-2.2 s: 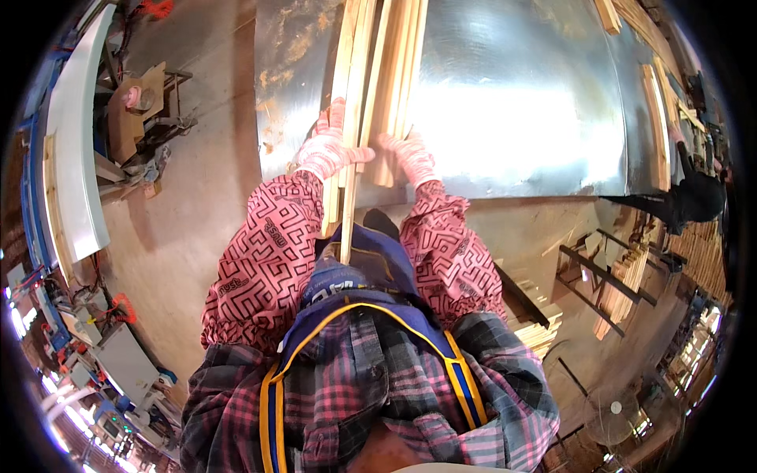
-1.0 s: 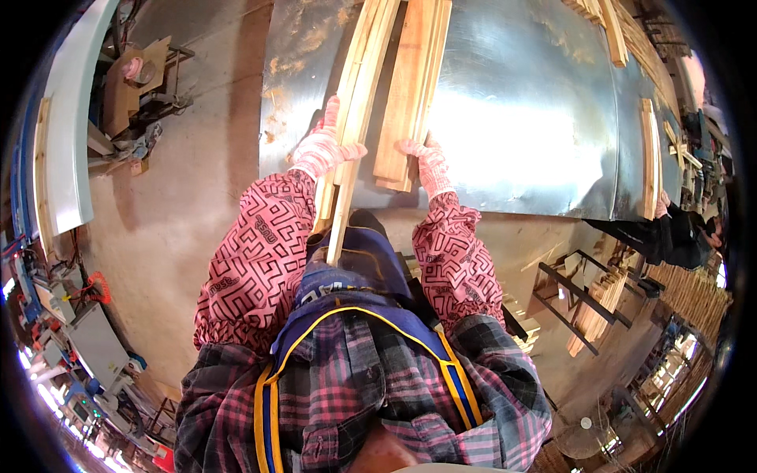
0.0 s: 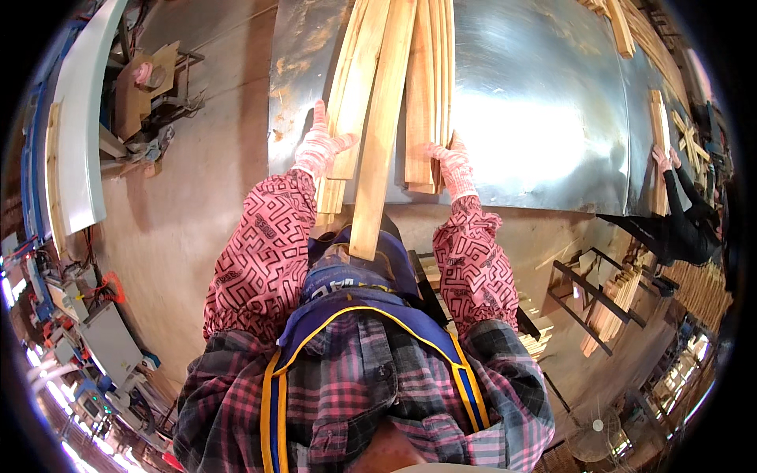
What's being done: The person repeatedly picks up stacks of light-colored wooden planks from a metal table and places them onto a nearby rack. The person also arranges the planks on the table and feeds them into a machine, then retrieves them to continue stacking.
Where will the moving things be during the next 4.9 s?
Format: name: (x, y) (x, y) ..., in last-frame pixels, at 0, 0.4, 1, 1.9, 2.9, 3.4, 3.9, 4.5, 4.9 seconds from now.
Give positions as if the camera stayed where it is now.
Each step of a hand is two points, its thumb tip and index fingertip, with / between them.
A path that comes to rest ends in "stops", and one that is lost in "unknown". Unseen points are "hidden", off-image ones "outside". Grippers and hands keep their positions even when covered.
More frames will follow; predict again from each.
bundle of long pale wooden planks: (364, 89) (376, 90) (363, 93) (362, 84) (325, 14) stops
small bundle of short wooden planks: (431, 83) (429, 82) (427, 83) (403, 83) (434, 99) (475, 125) (430, 105) (516, 26) (537, 21)
left hand: (358, 138)/(319, 102) (370, 137)/(336, 110) (334, 126)/(326, 119) (368, 160)/(322, 110) (398, 158)/(382, 121) (393, 141)/(411, 156) (417, 196)/(418, 168) (369, 76)/(346, 27) (393, 10)/outside
right hand: (424, 145)/(435, 133) (425, 144)/(438, 128) (425, 139)/(437, 130) (383, 149)/(400, 133) (420, 156)/(432, 138) (472, 184)/(439, 163) (425, 186)/(434, 174) (507, 86)/(513, 86) (508, 53)/(513, 65)

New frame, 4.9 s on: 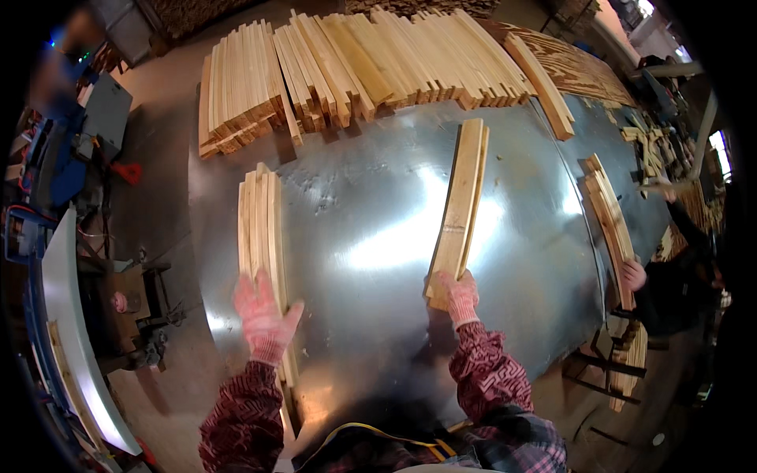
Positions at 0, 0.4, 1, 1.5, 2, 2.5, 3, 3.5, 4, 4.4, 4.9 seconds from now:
small bundle of short wooden planks: (461, 210) (457, 183) (391, 74) (376, 81) (430, 116) (402, 70) hidden hidden hidden hidden hidden
yellowish wooden plank: (358, 61) (358, 61) hidden hidden (381, 73) (364, 112) (478, 361) outside outside hidden hidden
left hand: (301, 304)/(264, 266) (417, 127)/(407, 114) (416, 132)/(403, 110) (390, 163)/(386, 152) (396, 85)/(393, 100) (353, 212)/(331, 185) (294, 358)/(254, 331) (297, 315)/(265, 293) (299, 374)/(270, 357) (343, 374)/(311, 348) (400, 380)/(384, 347)
right hand: (439, 268)/(449, 271) (443, 266)/(452, 258) (396, 81)/(407, 74) (383, 79)/(396, 90) (425, 93)/(433, 96) (408, 119)/(427, 90) (525, 399)/(535, 391) outside outside outside (586, 355)/(601, 348)

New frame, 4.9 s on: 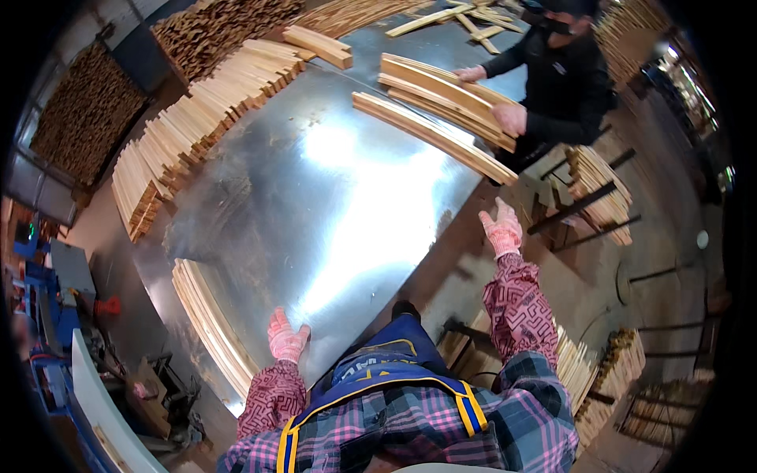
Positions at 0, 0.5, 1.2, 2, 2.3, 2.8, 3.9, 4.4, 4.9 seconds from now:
few knotty wooden planks: (435, 132) (413, 130) (406, 125) (403, 185) (352, 315) (543, 467) hidden hidden hidden
bundle of knotty pale wooden planks: (447, 97) (447, 97) (447, 97) (447, 97) (447, 97) (447, 97) (447, 97) (447, 97) (429, 68)
left hand: (306, 329)/(278, 309) (321, 305)/(293, 292) (337, 280)/(314, 271) (337, 261)/(321, 224) (400, 357)/(418, 352) (412, 420)/(438, 437) (299, 281)/(311, 249) (279, 239)/(273, 222) (309, 201)/(306, 192)
right hand: (485, 214)/(501, 196) (435, 149)/(451, 125) (428, 156)/(442, 148) (299, 351)/(312, 328) (389, 412)/(439, 378) outside (487, 280)/(525, 275) (422, 103)/(443, 81) (443, 80)/(450, 68)

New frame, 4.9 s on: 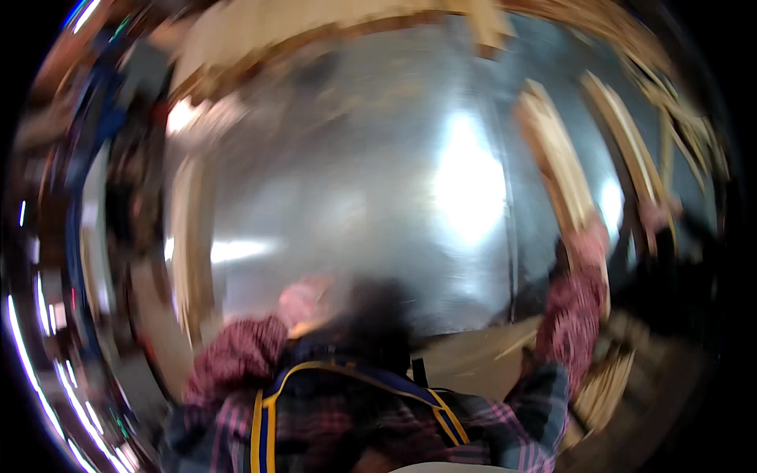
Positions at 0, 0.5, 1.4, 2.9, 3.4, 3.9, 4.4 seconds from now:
bundle of long pale wooden planks: (189, 242) (181, 282) (205, 294) (150, 264) (175, 261) (202, 290) (202, 290)
bundle of knotty pale wooden planks: (565, 183) (415, 217) (209, 307) (217, 248) (266, 255) (301, 289) (329, 285)
long brown-streaked wooden plank: hidden hidden (202, 314) (208, 265) (256, 264) (291, 296) (326, 293)
left hand: (334, 310)/(338, 288) (210, 318)/(178, 302) (169, 317)/(191, 305) (177, 305)/(148, 302) (190, 288)/(166, 271) (264, 254)/(272, 239) (279, 238)/(301, 219)
right hand: (567, 232)/(585, 219) (426, 266)/(444, 246) (211, 292)/(198, 293) (211, 246)/(204, 253) (272, 243)/(251, 244) (290, 263)/(271, 269) (289, 252)/(274, 274)

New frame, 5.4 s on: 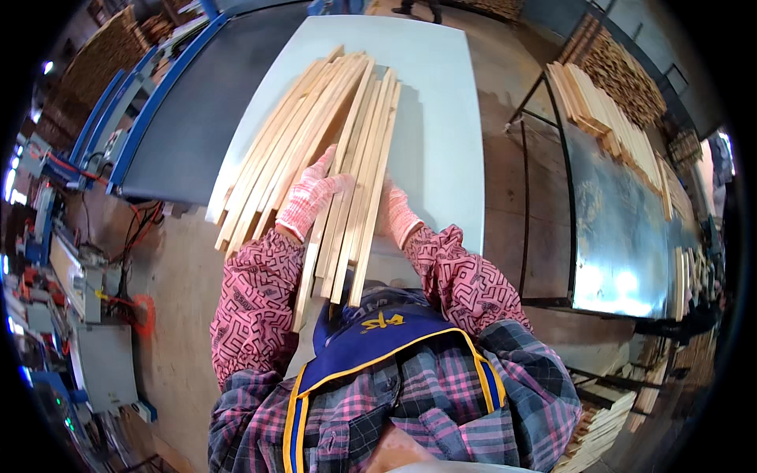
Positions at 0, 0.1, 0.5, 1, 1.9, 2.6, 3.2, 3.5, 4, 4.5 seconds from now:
bundle of long pale wooden planks: (302, 142) (302, 142) (302, 142) (302, 142) (302, 142) (302, 142) (302, 142) (302, 142) (302, 142) (285, 70)
bundle of knotty pale wooden planks: (364, 183) (363, 184) (336, 180) (297, 94) (297, 94) (297, 94) (297, 94) (297, 94) (297, 94) (287, 71)
long brown-streaked wooden plank: (335, 183) (332, 179) (318, 109) (340, 114) outside (574, 468) hidden hidden hidden hidden
thin stack of pale wooden planks: (263, 140) (263, 140) (263, 140) (263, 140) (263, 140) (263, 140) (263, 140) (263, 140) (263, 140) (246, 60)
left hand: (352, 183)/(333, 153) (347, 177)/(330, 141) (318, 130)/(334, 86) (373, 128)/(405, 116) (464, 347)/(490, 338) (487, 403)/(501, 391) (459, 398)/(478, 375) (284, 329)/(279, 303) (192, 157)/(175, 115) (231, 141)/(227, 97)
right hand: (380, 164)/(351, 174) (381, 161)/(348, 168) (358, 181)/(369, 183) (436, 187)/(447, 131) outside (564, 471)/outside (608, 366)/(609, 350) (503, 227)/(503, 207) (368, 76)/(378, 84) (304, 85)/(344, 102)

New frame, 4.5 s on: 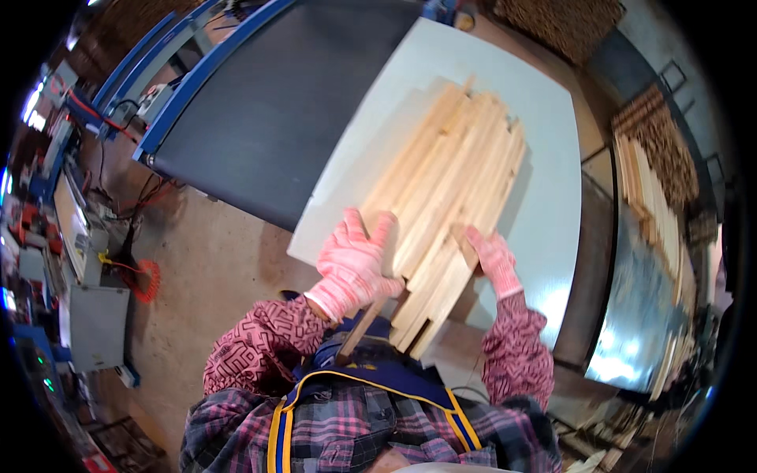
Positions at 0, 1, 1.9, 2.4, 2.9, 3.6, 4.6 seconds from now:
bundle of long pale wooden planks: (440, 189) (287, 116) (294, 93) (294, 93) (294, 93) hidden hidden
bundle of knotty pale wooden planks: (471, 231) (285, 136) hidden hidden hidden hidden hidden
thin stack of pale wooden planks: (408, 166) (257, 96) hidden hidden hidden hidden hidden
wide stack of pale wooden planks: (641, 183) (641, 183) (641, 183) (641, 183) (641, 183) (644, 184) (631, 229)
left hand: (395, 285)/(383, 214) (247, 188)/(242, 136) (567, 206)/(567, 179) (572, 176)/(572, 148) (578, 158)/(569, 133) (639, 166)/(634, 153) (638, 203)/(631, 195)
right hand: (464, 228)/(480, 240) (276, 162)/(318, 143) (552, 356)/(553, 346) (600, 344)/(600, 341) (640, 277)/(639, 283) (667, 215)/(671, 217) (647, 281)/(649, 280)

